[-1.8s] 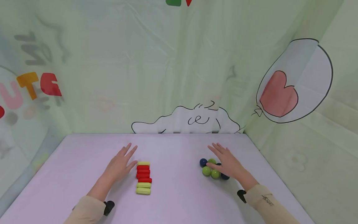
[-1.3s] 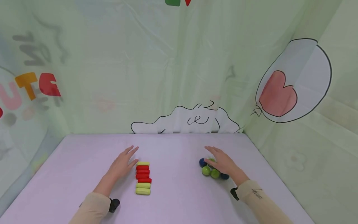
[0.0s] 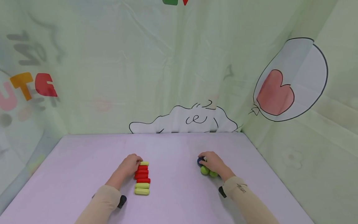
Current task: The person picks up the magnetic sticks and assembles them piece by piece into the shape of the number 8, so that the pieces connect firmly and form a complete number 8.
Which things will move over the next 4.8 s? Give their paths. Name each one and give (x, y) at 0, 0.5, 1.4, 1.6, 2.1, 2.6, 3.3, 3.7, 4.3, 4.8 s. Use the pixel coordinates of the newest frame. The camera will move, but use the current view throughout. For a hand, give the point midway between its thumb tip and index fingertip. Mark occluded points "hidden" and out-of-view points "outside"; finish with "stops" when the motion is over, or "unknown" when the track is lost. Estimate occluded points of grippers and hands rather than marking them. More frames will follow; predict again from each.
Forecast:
yellow magnetic stick: (143, 163) (147, 163) (157, 163) (158, 163) (162, 163) (164, 164) (164, 164) (163, 164) (159, 164) (159, 164)
blue magnetic ball: (201, 162) (196, 161) (187, 161) (185, 161) (177, 163) (173, 163) (172, 163) (171, 162) (165, 160) (162, 160)
left hand: (149, 163) (153, 161) (164, 162) (165, 161) (169, 162) (170, 162) (171, 163) (170, 163) (167, 162) (170, 160)
right hand: (207, 160) (202, 159) (194, 160) (192, 160) (185, 161) (180, 161) (180, 160) (181, 160) (187, 159) (193, 161)

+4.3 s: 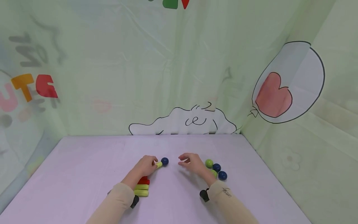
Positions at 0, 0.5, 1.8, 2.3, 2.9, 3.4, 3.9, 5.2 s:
blue magnetic ball: (223, 175) (223, 175) (223, 175) (223, 175) (223, 175) (222, 175) (222, 175) (192, 174)
right hand: (187, 160) (192, 162) (213, 160) (219, 163) (227, 168) (230, 173) (230, 174) (199, 174)

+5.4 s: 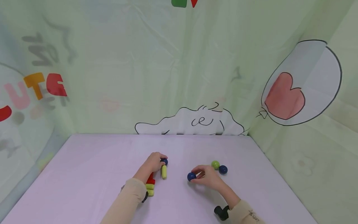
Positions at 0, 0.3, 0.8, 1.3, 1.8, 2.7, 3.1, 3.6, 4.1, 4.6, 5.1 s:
yellow magnetic stick: (164, 172) (164, 172) (164, 172) (164, 172) (164, 172) (165, 171) (169, 170) (174, 167) (174, 165) stops
blue magnetic ball: (191, 177) (184, 179) (177, 182) (169, 182) (165, 182) (167, 181) (175, 178) (183, 169) (184, 165) stops
left hand: (175, 161) (174, 161) (174, 161) (175, 161) (175, 161) (174, 161) (173, 160) (172, 163) (172, 162) (166, 160) (155, 166)
right hand: (199, 176) (192, 178) (185, 181) (178, 181) (174, 182) (175, 180) (183, 176) (192, 168) (194, 163) stops

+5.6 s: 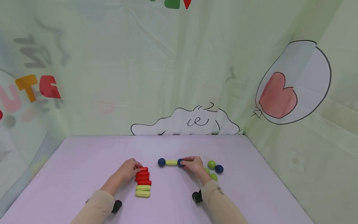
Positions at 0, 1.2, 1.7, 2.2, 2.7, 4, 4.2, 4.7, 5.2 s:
red magnetic stick: (143, 169) (156, 165) (158, 169) stops
left hand: (150, 169) (165, 166) (165, 171) stops
right hand: (191, 161) (190, 160) (188, 159) (188, 159) (187, 159) (194, 161) (198, 162) (211, 164) (220, 168)

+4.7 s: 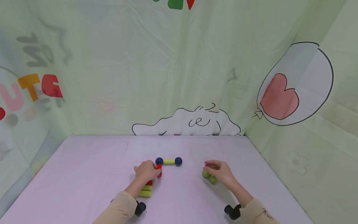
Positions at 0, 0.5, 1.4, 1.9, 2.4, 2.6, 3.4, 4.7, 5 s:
green magnetic ball: (213, 179) (213, 179) (212, 181) (202, 186) (187, 187) (180, 187) (161, 183) (160, 180) (160, 180)
right hand: (212, 165) (221, 168) (220, 180) (210, 183) (195, 184) (188, 184) (170, 181) (176, 171) (182, 165)

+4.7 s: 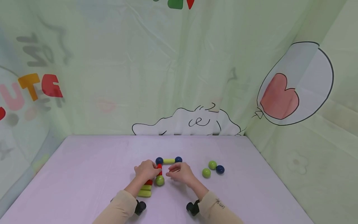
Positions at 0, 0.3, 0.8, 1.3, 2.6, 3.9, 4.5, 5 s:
red magnetic stick: hidden hidden hidden hidden (144, 174) (149, 167) (167, 172) (172, 178)
left hand: (167, 170) (167, 170) (167, 170) (167, 169) (153, 168) (157, 167) (175, 172) (179, 177)
right hand: (176, 171) (182, 164) (189, 157) stops

